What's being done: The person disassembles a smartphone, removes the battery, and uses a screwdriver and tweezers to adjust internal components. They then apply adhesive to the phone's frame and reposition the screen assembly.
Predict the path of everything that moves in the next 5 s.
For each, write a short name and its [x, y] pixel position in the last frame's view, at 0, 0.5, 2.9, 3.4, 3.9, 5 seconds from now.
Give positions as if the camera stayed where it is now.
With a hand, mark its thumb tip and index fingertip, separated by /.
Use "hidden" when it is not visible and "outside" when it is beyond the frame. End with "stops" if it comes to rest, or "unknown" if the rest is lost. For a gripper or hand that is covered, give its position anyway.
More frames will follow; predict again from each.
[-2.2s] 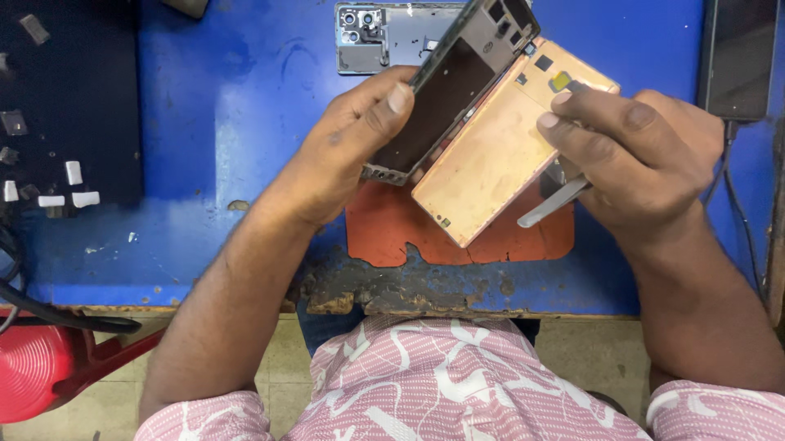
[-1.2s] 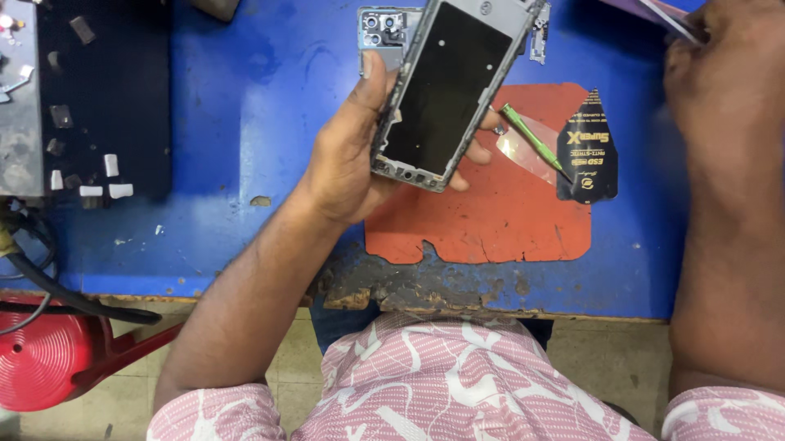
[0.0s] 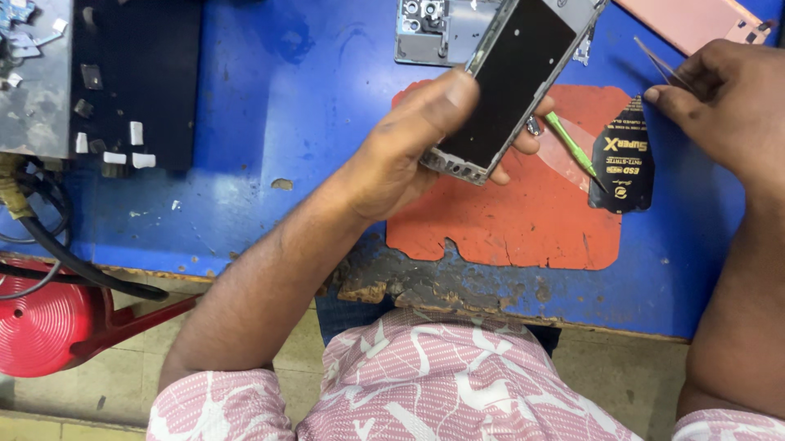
grey and black phone frame: [513, 76] [528, 125] [499, 185] stops
metal tweezers: [669, 70] [648, 102] [673, 137] [636, 108] hidden hidden
red rotary tool with thin metal shaft: hidden hidden hidden [24, 300] [322, 292] [645, 262]
left hand: [458, 90]/[529, 87] [478, 157]/[502, 136] unknown
right hand: [650, 90]/[678, 86] [648, 80]/[676, 54] [644, 146]/[658, 124] unknown

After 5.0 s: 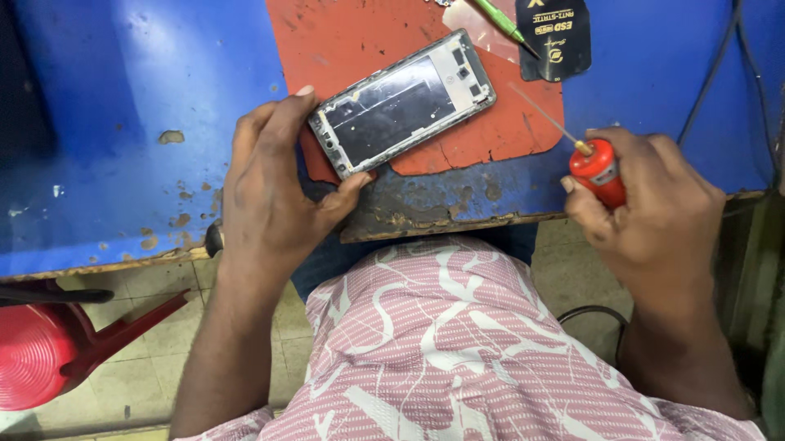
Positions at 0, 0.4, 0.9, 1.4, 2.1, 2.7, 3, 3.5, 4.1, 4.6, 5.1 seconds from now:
red rotary tool with thin metal shaft: [604, 179] [586, 181] [582, 181] [579, 183] [570, 186] [573, 185] [572, 187] [566, 188] [560, 196] [499, 238] [439, 309]
left hand: [365, 181]/[302, 92] [375, 185]/[304, 110] [382, 182]/[305, 112] [382, 182]/[307, 113] [382, 184]/[309, 115] [382, 187]/[310, 113] [382, 188]/[310, 115] [380, 184]/[308, 113] [371, 193]/[310, 125] [365, 228]/[347, 183] [286, 285]/[279, 287]
right hand: [571, 173]/[597, 142] [559, 181]/[585, 142] [556, 187]/[585, 141] [554, 185]/[578, 142] [547, 193]/[566, 150] [547, 192]/[574, 147] [543, 195]/[572, 148] [542, 200]/[568, 155] [533, 200]/[549, 151] [477, 255]/[475, 191] [436, 338]/[416, 272]

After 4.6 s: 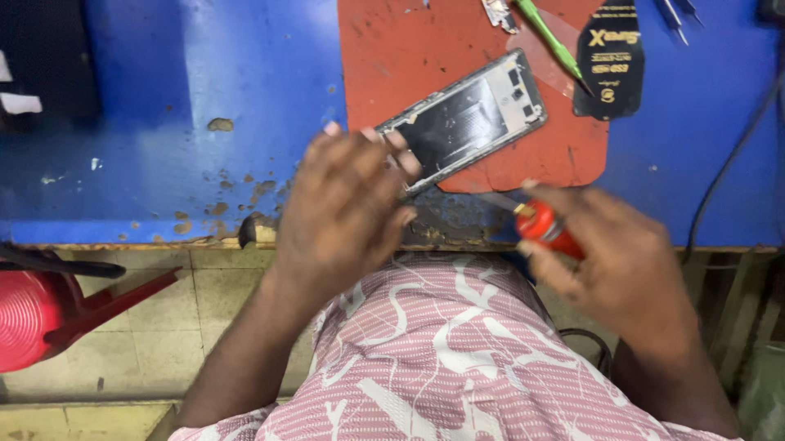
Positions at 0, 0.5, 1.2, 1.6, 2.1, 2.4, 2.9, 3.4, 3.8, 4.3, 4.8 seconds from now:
red rotary tool with thin metal shaft: [549, 232] [478, 296] [507, 243] [519, 235] [524, 240] [525, 238] [520, 239] [518, 238] [513, 240] [514, 238] [516, 233]
left hand: [421, 207]/[419, 159] [342, 253]/[334, 254] [396, 211]/[356, 144] [449, 235]/[442, 162] [455, 237]/[448, 165] [455, 237]/[447, 164] [454, 240]/[447, 166] [455, 240]/[446, 166] [458, 240]/[445, 167] [454, 239]/[444, 169] [451, 239]/[445, 165]
right hand: [522, 246]/[532, 184] [471, 324]/[458, 258] [489, 255]/[502, 203] [496, 245]/[519, 194] [502, 251]/[522, 195] [502, 253]/[522, 193] [497, 250]/[516, 195] [496, 250]/[513, 194] [493, 253]/[509, 196] [499, 251]/[513, 192] [497, 246]/[516, 189]

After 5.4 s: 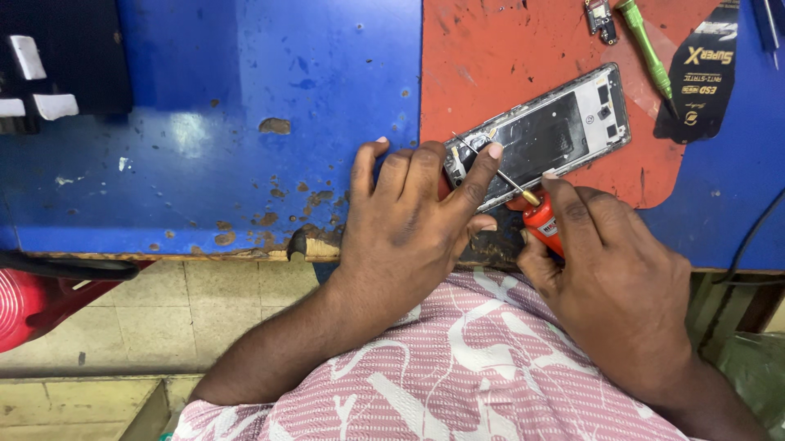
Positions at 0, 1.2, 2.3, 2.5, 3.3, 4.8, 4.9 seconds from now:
right hand: [523, 242]/[554, 178] [516, 244]/[546, 179] [518, 244]/[544, 178] [516, 243]/[543, 178] [519, 236]/[540, 176] stops

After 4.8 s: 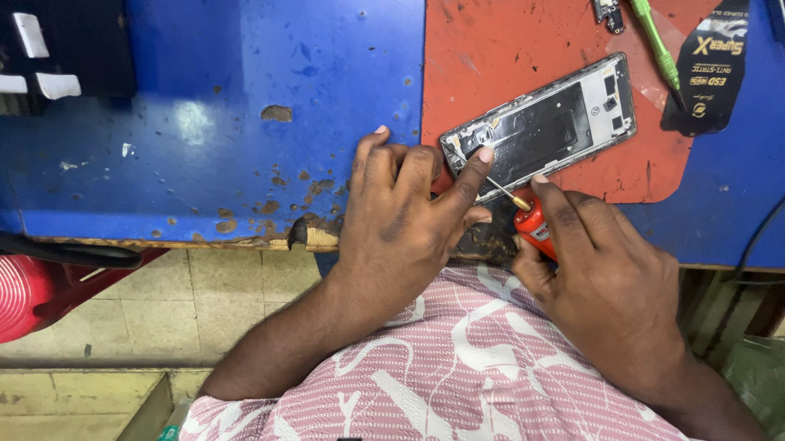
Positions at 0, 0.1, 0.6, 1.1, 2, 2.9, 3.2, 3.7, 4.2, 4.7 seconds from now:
red rotary tool with thin metal shaft: [541, 232] [541, 231] [542, 231] [563, 231] [562, 239] [558, 241] [555, 244] [552, 250] [559, 252] [622, 223]
left hand: [487, 220]/[489, 157] [487, 220]/[489, 157] [482, 218]/[493, 153] [471, 219]/[451, 121] [467, 202]/[438, 110] [472, 199]/[437, 113] [471, 198]/[440, 113] [471, 196]/[440, 110] stops
right hand: [522, 248]/[541, 180] [523, 245]/[541, 179] [522, 251]/[540, 184] [544, 241]/[561, 177] [551, 251]/[563, 197] [537, 257]/[557, 198] [535, 260]/[553, 199] [540, 262]/[555, 203] [543, 266]/[562, 208] [605, 229]/[631, 178]

